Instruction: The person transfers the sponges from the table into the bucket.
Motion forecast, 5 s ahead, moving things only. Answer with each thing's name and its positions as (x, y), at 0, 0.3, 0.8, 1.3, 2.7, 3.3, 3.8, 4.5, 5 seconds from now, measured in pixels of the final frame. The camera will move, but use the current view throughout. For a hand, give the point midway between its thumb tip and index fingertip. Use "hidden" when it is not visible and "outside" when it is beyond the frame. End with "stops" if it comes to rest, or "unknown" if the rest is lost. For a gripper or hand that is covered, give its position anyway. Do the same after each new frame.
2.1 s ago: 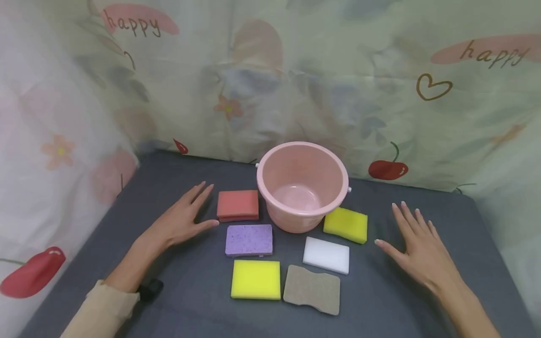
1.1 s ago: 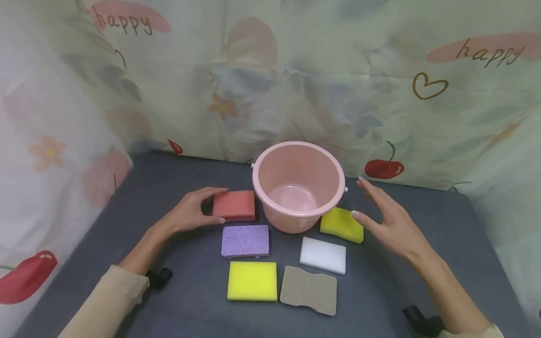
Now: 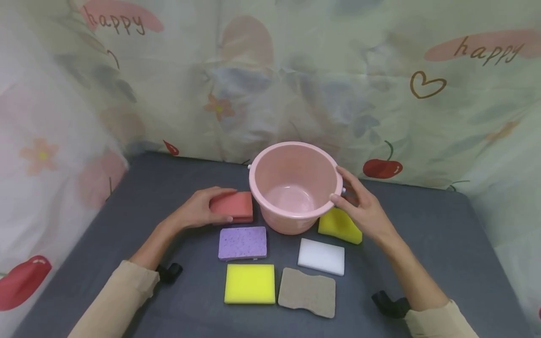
coral red sponge: (231, 207) (227, 204) (213, 185) (213, 165) (276, 157) (295, 162) (303, 171) (305, 180) (293, 197)
left hand: (236, 203) (233, 198) (218, 178) (216, 161) (276, 155) (295, 161) (302, 170) (303, 177) (303, 175)

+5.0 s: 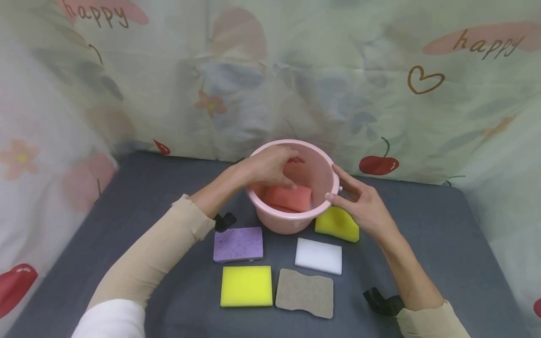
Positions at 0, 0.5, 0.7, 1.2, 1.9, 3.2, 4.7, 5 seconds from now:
left hand: (299, 174) (292, 162) (283, 161) (254, 179) (238, 213) (238, 242) (235, 236) (239, 238)

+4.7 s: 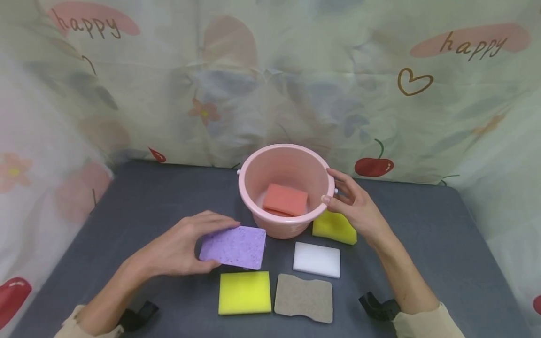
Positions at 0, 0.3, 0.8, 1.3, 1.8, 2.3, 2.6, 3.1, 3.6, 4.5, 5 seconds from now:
purple sponge: (233, 247) (238, 250) (245, 225) (257, 198) (269, 178) (285, 180) (286, 187) (285, 195) (279, 200) stops
left hand: (231, 241) (235, 244) (240, 223) (251, 199) (264, 180) (280, 180) (281, 184) (281, 193) (280, 192) (253, 195) (244, 219)

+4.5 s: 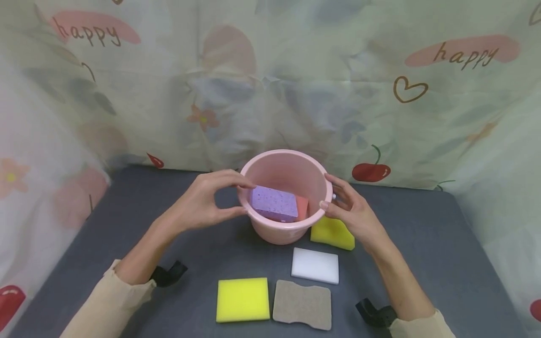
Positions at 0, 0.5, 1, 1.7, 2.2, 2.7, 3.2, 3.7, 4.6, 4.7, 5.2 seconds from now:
yellow scouring sponge: (243, 300) (243, 300) (243, 300) (243, 300) (244, 299) (251, 289) (262, 277) (267, 241) (281, 184) (284, 182) (289, 180)
left hand: (251, 200) (242, 225) (242, 257) (250, 297) (250, 295) (254, 285) (262, 277) (264, 245) (276, 189) (279, 186) (285, 182)

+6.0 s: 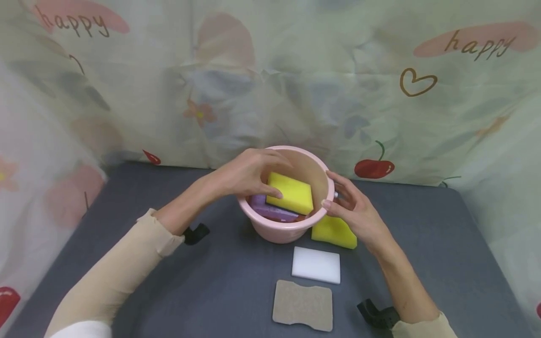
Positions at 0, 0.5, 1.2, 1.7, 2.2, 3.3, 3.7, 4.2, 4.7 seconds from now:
yellow scouring sponge: (334, 232) (334, 232) (334, 232) (334, 232) (334, 232) (349, 222) (363, 210) (373, 189) (362, 176)
left hand: (287, 183) (275, 183) (256, 179) (252, 185) (253, 186) (256, 185) stops
right hand: (323, 188) (324, 189) (343, 192) (342, 208) (334, 219) (345, 221) (358, 210) (371, 191) (359, 179)

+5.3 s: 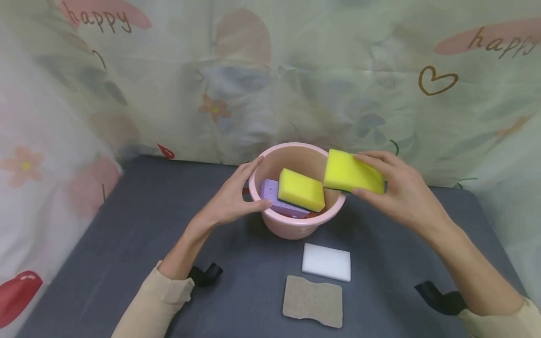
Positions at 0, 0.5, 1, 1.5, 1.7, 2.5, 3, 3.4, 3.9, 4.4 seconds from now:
yellow scouring sponge: (354, 174) (332, 170) (314, 170) (300, 170) (302, 176) stops
right hand: (351, 176) (329, 172) (312, 172) (300, 171) (299, 171) (318, 179) (338, 189) (349, 196) (351, 212) (345, 231)

